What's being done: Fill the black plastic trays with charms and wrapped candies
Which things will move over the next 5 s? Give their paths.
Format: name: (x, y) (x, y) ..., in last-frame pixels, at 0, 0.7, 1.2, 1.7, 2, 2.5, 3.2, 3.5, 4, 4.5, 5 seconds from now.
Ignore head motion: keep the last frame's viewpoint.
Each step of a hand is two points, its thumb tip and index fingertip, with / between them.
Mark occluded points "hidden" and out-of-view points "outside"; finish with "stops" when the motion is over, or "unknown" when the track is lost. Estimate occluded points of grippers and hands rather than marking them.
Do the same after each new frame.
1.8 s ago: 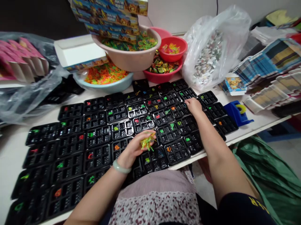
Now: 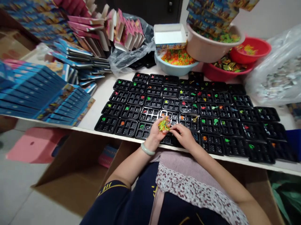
bunch of colorful plastic charms: (164, 126) (166, 123) (199, 117) (223, 124) (237, 129) (242, 125) (238, 123) (234, 122) (234, 123) (230, 121) (229, 123)
light green key charm: hidden hidden hidden hidden (248, 129) (251, 136) (274, 142) (273, 140) stops
light green key charm: hidden hidden hidden hidden hidden hidden hidden hidden (248, 125) (236, 117) (236, 117)
left hand: (166, 118)/(168, 117) (169, 115)/(170, 115) (208, 113)/(209, 112) unknown
right hand: (171, 131)/(169, 131) (174, 121)/(172, 116) (203, 119)/(199, 114) (233, 126)/(230, 123) (258, 128)/(255, 129) (262, 132)/(258, 134) (285, 138)/(285, 142) (285, 137)/(284, 140) (257, 123)/(254, 123) (251, 137)/(248, 134) (247, 145)/(243, 143)

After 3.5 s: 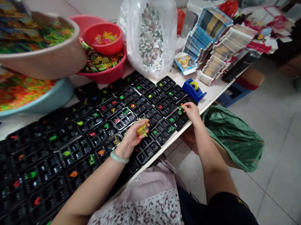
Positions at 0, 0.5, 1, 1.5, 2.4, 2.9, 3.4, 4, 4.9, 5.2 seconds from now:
bunch of colorful plastic charms: (142, 131) (143, 131) (138, 133) (140, 135) (137, 123) (114, 107) (117, 107) (110, 108) (119, 104) (116, 102)
light green key charm: hidden (161, 114) (151, 113) stops
green key charm: hidden (171, 129) (169, 130) hidden hidden (164, 127) stops
left hand: (146, 124)/(148, 121) (146, 125)/(148, 122) (141, 127)/(144, 124) (142, 129)/(145, 126) (140, 115)/(144, 112) (114, 100)/(120, 97) (119, 100)/(123, 99) (112, 100)/(116, 98) (122, 98)/(126, 96) (118, 96)/(121, 96)
right hand: (181, 106)/(184, 106) (161, 111)/(161, 111) (167, 124)/(164, 123) (171, 130)/(169, 130) (144, 113)/(143, 114) (125, 93)/(124, 92) (121, 100)/(119, 102) (122, 80)/(123, 81) (128, 90)/(128, 92) (133, 74)/(132, 77)

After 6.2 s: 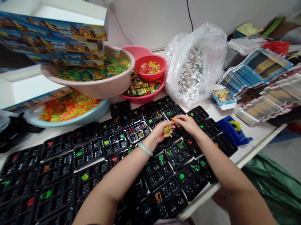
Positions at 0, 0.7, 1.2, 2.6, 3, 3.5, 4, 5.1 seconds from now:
bunch of colorful plastic charms: (167, 130) (157, 129) (157, 131) (187, 158) (193, 160) (189, 154) (196, 153) (186, 148)
yellow key charm: hidden hidden hidden hidden (199, 148) (232, 135) (220, 134) (220, 134)
left hand: (173, 123)/(174, 123) (161, 121)/(162, 123) (161, 125)/(161, 126) (198, 146)/(195, 148) (204, 155)/(198, 154) (200, 148)/(195, 148) (205, 146)/(201, 147) (192, 139)/(192, 140)
right hand: (175, 120)/(173, 119) (183, 107)/(182, 107) (192, 117)/(190, 117) (186, 152)/(186, 145) (200, 153)/(200, 149) (232, 139)/(230, 137) (204, 148)/(199, 142) (197, 136)/(194, 134)

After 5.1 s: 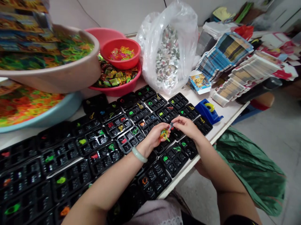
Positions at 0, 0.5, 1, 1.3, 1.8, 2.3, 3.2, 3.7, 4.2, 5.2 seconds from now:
bunch of colorful plastic charms: (165, 134) (150, 139) (123, 172) (84, 212) outside outside (35, 220) (44, 203) (23, 210) (7, 223)
left hand: (170, 125)/(170, 127) (156, 129)/(157, 131) (120, 159)/(123, 157) (78, 199)/(80, 199) (50, 220)/(47, 224) outside/(59, 216) (35, 207)/(40, 203) (43, 197)/(53, 178) (25, 196)/(31, 193) (15, 210)/(14, 203)
right hand: (174, 122)/(172, 121) (182, 94)/(182, 93) (128, 171)/(131, 161) (83, 224)/(92, 200) outside (80, 186)/(78, 184) (75, 155)/(78, 152) (48, 185)/(41, 186) (76, 190)/(75, 191) (67, 155)/(71, 154)

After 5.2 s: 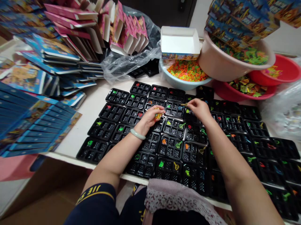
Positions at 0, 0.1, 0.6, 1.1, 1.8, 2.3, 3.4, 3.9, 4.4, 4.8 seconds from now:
bunch of colorful plastic charms: (158, 116) (160, 116) (158, 110) (150, 107) (153, 113) (149, 121) (151, 131) (148, 138) (139, 152) (131, 165)
gold key charm: (184, 104) (186, 96) hidden hidden hidden hidden hidden hidden hidden hidden
teal key charm: hidden hidden hidden hidden hidden hidden (161, 121) (156, 130) (155, 140) (158, 142)
left hand: (164, 114)/(163, 110) (165, 112)/(164, 109) (162, 103)/(160, 102) (151, 98)/(155, 100) (155, 101)/(156, 106) (151, 107)/(154, 112) (157, 124)/(155, 123) (154, 131)/(152, 130) (148, 144)/(144, 143) (139, 153)/(138, 156)
right hand: (187, 106)/(187, 107) (188, 98)/(188, 99) (162, 104)/(163, 104) (164, 91)/(162, 91) (157, 107)/(155, 107) (152, 117)/(150, 115) (161, 120)/(163, 119) (152, 136)/(155, 133) (154, 146)/(154, 144) (152, 162)/(152, 162)

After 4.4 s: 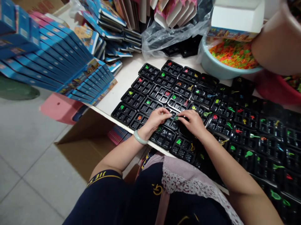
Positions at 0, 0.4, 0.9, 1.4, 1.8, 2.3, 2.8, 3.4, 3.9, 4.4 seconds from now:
bunch of colorful plastic charms: (163, 121) (155, 128) (156, 132) (130, 124) (140, 121) (143, 118) (145, 115) (148, 96) (158, 82) (145, 80)
left hand: (173, 115)/(168, 115) (164, 120)/(162, 124) (158, 116)/(161, 125) (131, 115)/(133, 120) (138, 112)/(141, 115) (154, 112)/(153, 109) (149, 106)/(148, 107) (153, 89)/(155, 91) (164, 83)/(164, 80) (148, 74)/(149, 73)
right hand: (177, 120)/(177, 118) (172, 133)/(172, 133) (157, 132)/(156, 129) (151, 125)/(151, 125) (143, 131)/(138, 127) (156, 113)/(153, 113) (157, 106)/(155, 105) (168, 82)/(168, 85) (163, 82)/(163, 83) (162, 77)/(161, 77)

